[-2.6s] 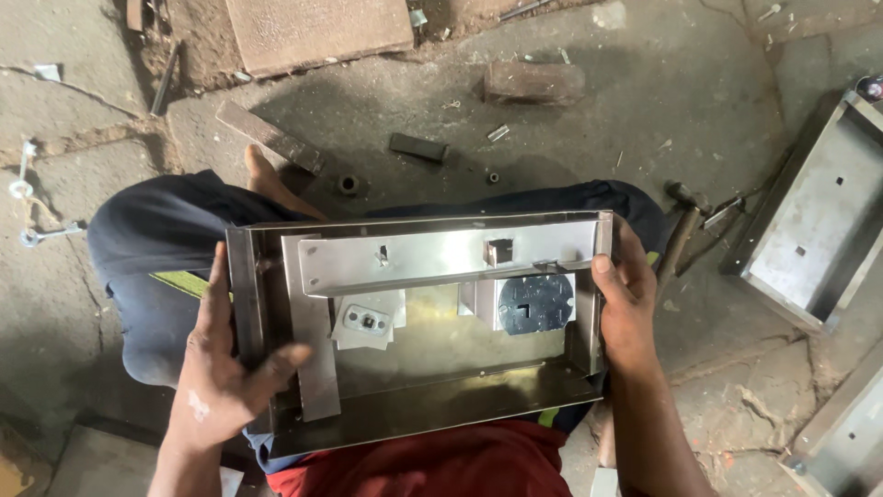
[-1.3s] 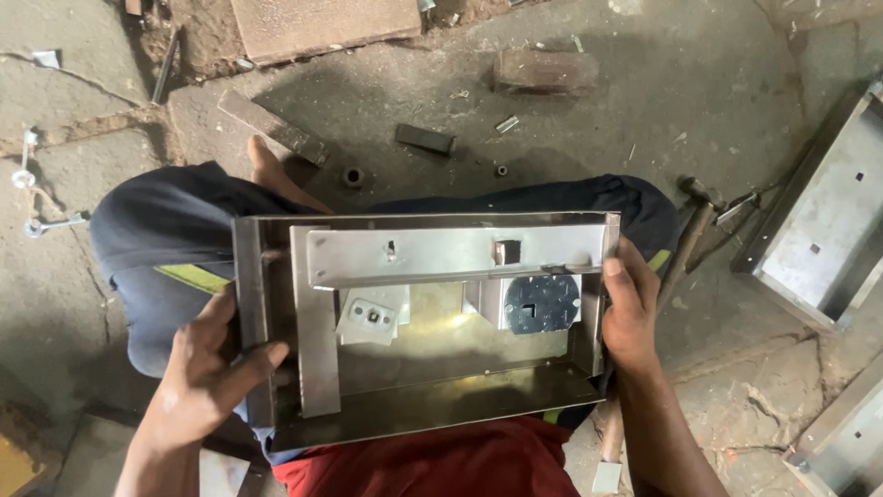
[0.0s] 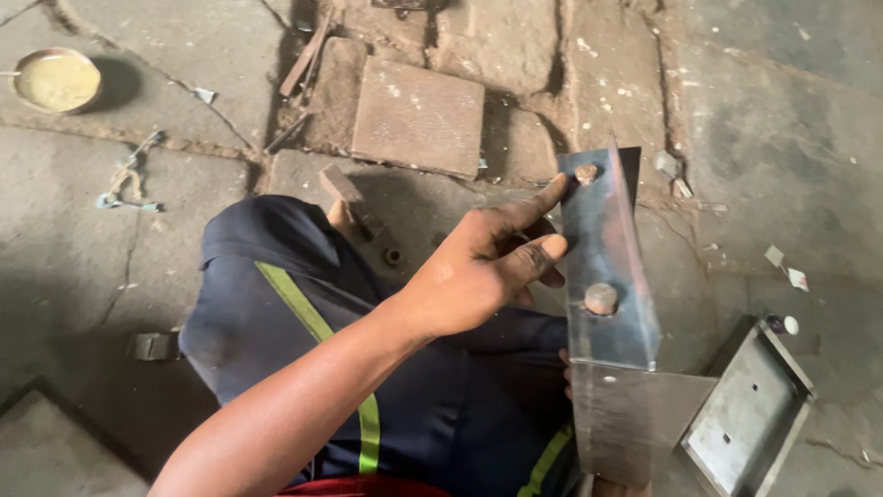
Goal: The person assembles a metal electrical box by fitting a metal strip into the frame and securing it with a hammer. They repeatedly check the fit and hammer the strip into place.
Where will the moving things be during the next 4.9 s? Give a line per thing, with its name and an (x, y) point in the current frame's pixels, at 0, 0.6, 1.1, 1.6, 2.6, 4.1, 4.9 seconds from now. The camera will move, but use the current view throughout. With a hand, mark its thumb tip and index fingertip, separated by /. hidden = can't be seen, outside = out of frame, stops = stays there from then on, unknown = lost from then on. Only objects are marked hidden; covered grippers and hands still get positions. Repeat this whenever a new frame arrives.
steel box with lock mechanism: (614, 324) (483, 358) (438, 379) (427, 367) (409, 390) (396, 388) (394, 386)
small metal bracket: (152, 347) (152, 347) (152, 347) (152, 347) hidden (472, 318) (466, 315)
left hand: (558, 250)/(557, 186) (346, 322)/(370, 277) (323, 411)/(223, 310) (262, 383)/(221, 304) (125, 374)/(117, 344) (439, 325)/(419, 278) (436, 325)/(421, 303)
right hand: (601, 358)/(597, 346) (628, 378)/(615, 358) (559, 351)/(557, 331) (561, 333)/(552, 345) (569, 338)/(559, 324) (556, 340)/(547, 330) (547, 338)/(551, 320)

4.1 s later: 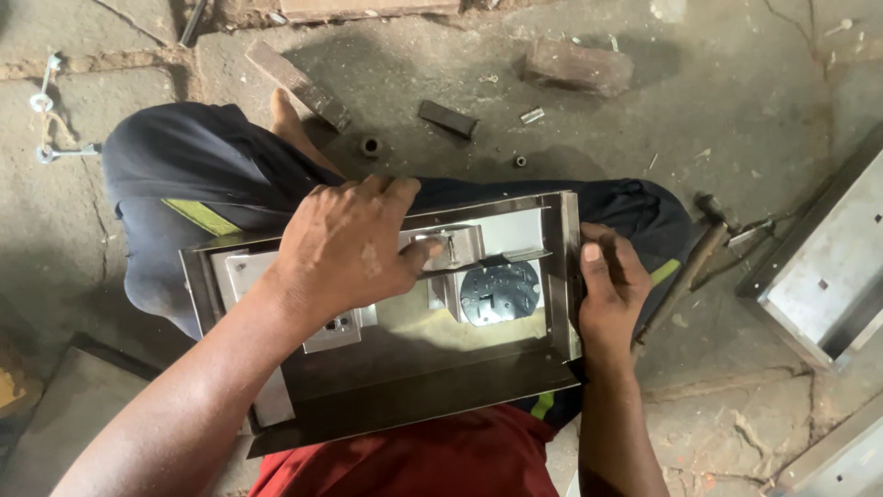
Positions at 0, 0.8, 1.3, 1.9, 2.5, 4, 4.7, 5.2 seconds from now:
steel box with lock mechanism: (393, 324) (393, 321) (383, 323) (385, 326) (382, 277) (405, 295) (402, 299) (404, 307)
small metal bracket: (448, 248) (443, 243) (432, 240) (432, 242) (434, 191) hidden (448, 221) (433, 234)
left hand: (431, 248)/(399, 193) (429, 248)/(411, 222) (407, 259)/(408, 230) (407, 261)/(412, 230) (418, 243)/(419, 191) (449, 245)/(436, 207) (458, 238)/(438, 231) (449, 246)/(429, 237)
right hand: (590, 243)/(581, 230) (579, 242)/(586, 216) (491, 244)/(518, 180) (486, 247)/(510, 175) (536, 222)/(545, 177) (464, 251)/(509, 172) (466, 261)/(510, 181) (462, 261)/(514, 183)

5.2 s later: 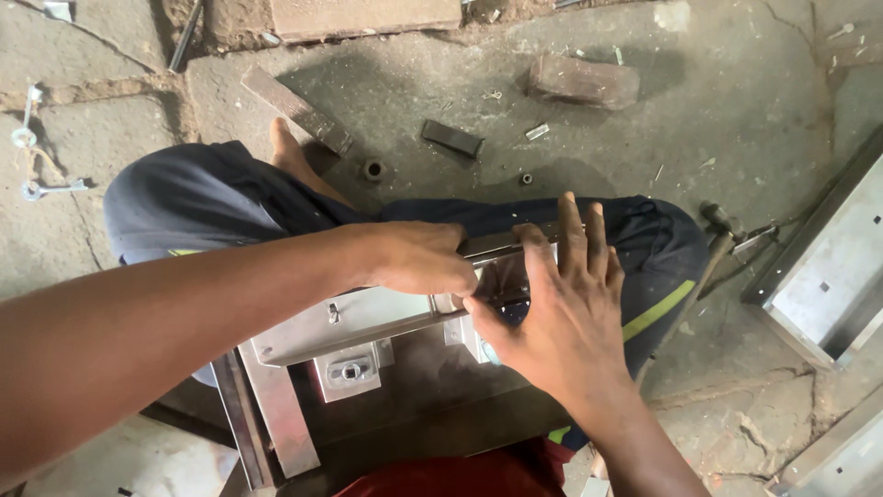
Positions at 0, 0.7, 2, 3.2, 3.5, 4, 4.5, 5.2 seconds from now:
steel box with lock mechanism: (421, 356) (407, 355) (412, 369) (420, 374) (424, 377) (422, 384) (415, 386) (417, 379)
wooden-handled hammer: (715, 255) (715, 255) (710, 265) (587, 401) (623, 379) (549, 402) (611, 442) (544, 366)
small metal bracket: (455, 294) (454, 295) (466, 291) (477, 286) stops
left hand: (464, 290)/(439, 275) (469, 298)/(439, 289) (437, 308)/(428, 255) (454, 301)/(421, 276) (457, 300)/(425, 274) (454, 305)/(422, 277) (454, 308)/(422, 279) (444, 311)/(422, 279)
right hand: (479, 306)/(531, 226) (480, 298)/(502, 251) (687, 283)/(689, 277) (594, 453)/(591, 428) (625, 434)/(622, 390) (596, 446)/(562, 411) (626, 482)/(629, 479) (563, 448)/(576, 374)

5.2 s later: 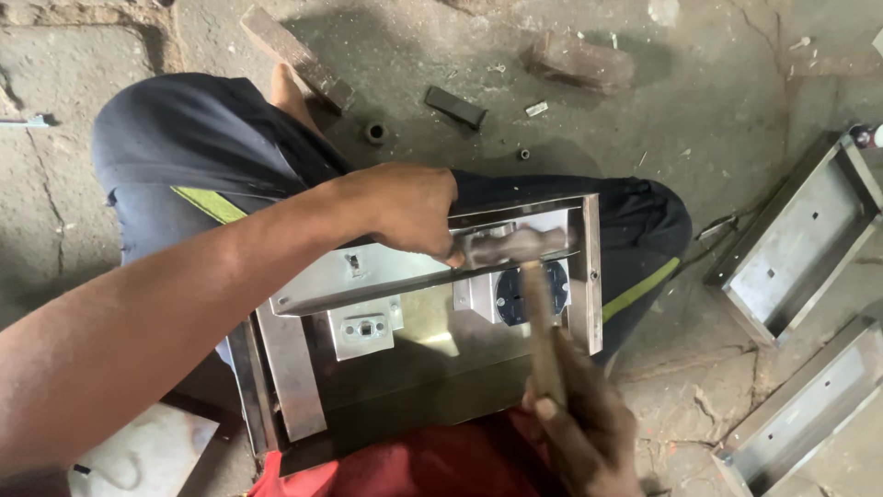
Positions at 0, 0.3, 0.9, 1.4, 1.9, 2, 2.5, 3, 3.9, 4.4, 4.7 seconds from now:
steel box with lock mechanism: (417, 329) (416, 327) (417, 330) (412, 328) (408, 325) (411, 333) (418, 338) (406, 331) (406, 329) (411, 318) (421, 310)
wooden-handled hammer: (539, 324) (553, 320) (559, 330) (594, 396) (578, 303) (617, 329) (619, 323) (659, 356) (676, 298) (659, 299) (654, 308)
left hand: (451, 262)/(428, 233) (450, 266)/(430, 228) (450, 264)/(427, 227) (442, 261)/(424, 230) (439, 269)/(426, 235) (447, 272)/(441, 235) (445, 259)/(420, 229) (440, 259)/(438, 230) (443, 268)/(422, 216) (460, 251)/(439, 179) (345, 167)/(322, 99)
right hand: (551, 402)/(567, 334) (553, 390)/(576, 336) (554, 403)/(574, 354) (593, 426)/(594, 383) (584, 369)/(588, 336) (610, 398)/(631, 366) (610, 394)/(627, 359) (612, 410)/(644, 378) (662, 323)/(691, 301) (654, 302)/(677, 293) (724, 232)/(729, 227)

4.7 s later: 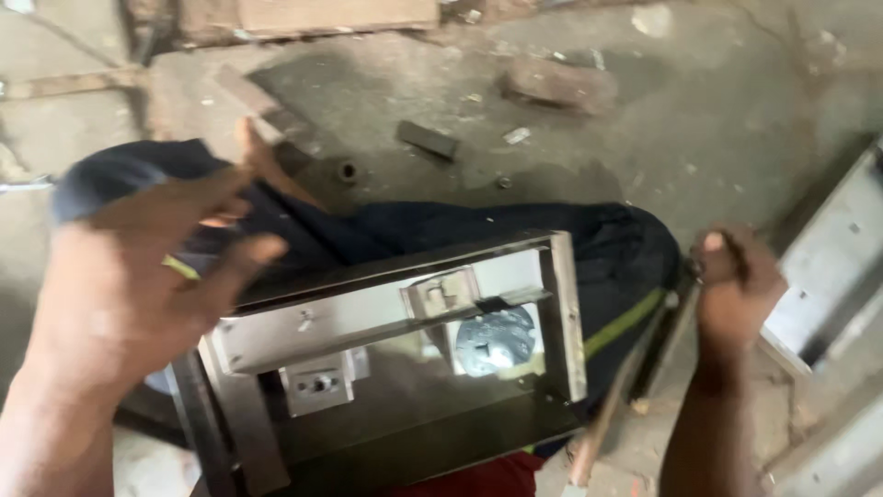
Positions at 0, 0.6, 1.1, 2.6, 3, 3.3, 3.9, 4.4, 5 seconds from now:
steel box with lock mechanism: (386, 370) (386, 370) (386, 370) (386, 370) (386, 370) (386, 370) (386, 370) (378, 380) (370, 377)
thin pointed metal scriber: hidden (513, 26) hidden (445, 363) (438, 378) (425, 387) (721, 297) (609, 189) (538, 136)
left hand: (260, 252)/(232, 188) (84, 246)/(89, 237) (87, 214)/(88, 202) (92, 215)/(93, 209) (82, 219)/(88, 216) (87, 219)/(89, 215) (144, 262)/(124, 249) (390, 323)/(365, 256) (390, 311)/(367, 234)
right hand: (708, 242)/(715, 235) (534, 44)/(519, 12) (686, 69)/(690, 52) (542, 333)/(525, 312) (516, 447)/(504, 413) outside/(451, 491) (764, 352)/(741, 322) (631, 219)/(617, 201) (483, 287)/(498, 274)

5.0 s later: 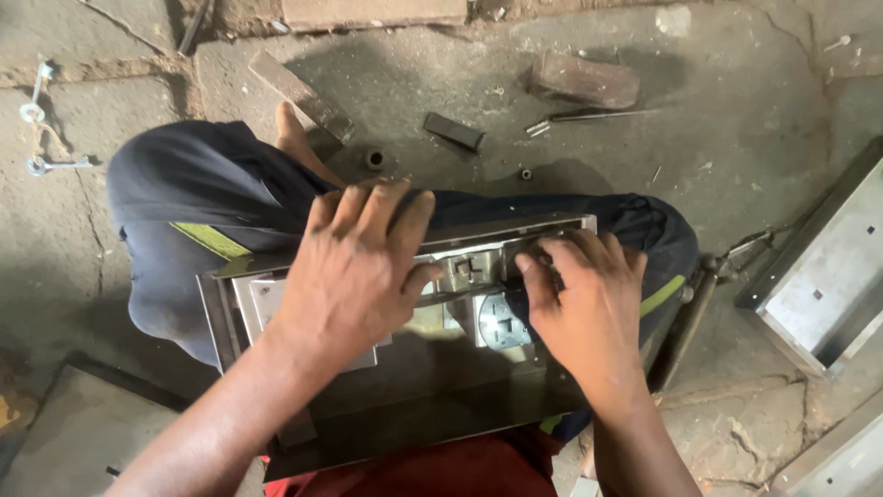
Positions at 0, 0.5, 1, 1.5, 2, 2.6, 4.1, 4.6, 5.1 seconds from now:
steel box with lock mechanism: (407, 342) (405, 339) (415, 341) (406, 345) (405, 342) (412, 336) (406, 326) (388, 252) (410, 326)
left hand: (436, 273)/(420, 199) (423, 270)/(413, 229) (205, 306)/(140, 271) (258, 328)/(201, 285) (430, 254)/(414, 186) (424, 265)/(415, 191) (403, 283)/(390, 272) (314, 234)/(311, 217) (406, 250)/(379, 232)
right hand: (522, 260)/(537, 249) (512, 272)/(523, 263) (580, 286)/(579, 267) (566, 269)/(559, 259) (523, 275)/(533, 234) (516, 268)/(525, 258) (493, 302)/(519, 287) (656, 331)/(661, 326) (652, 333)/(674, 338)

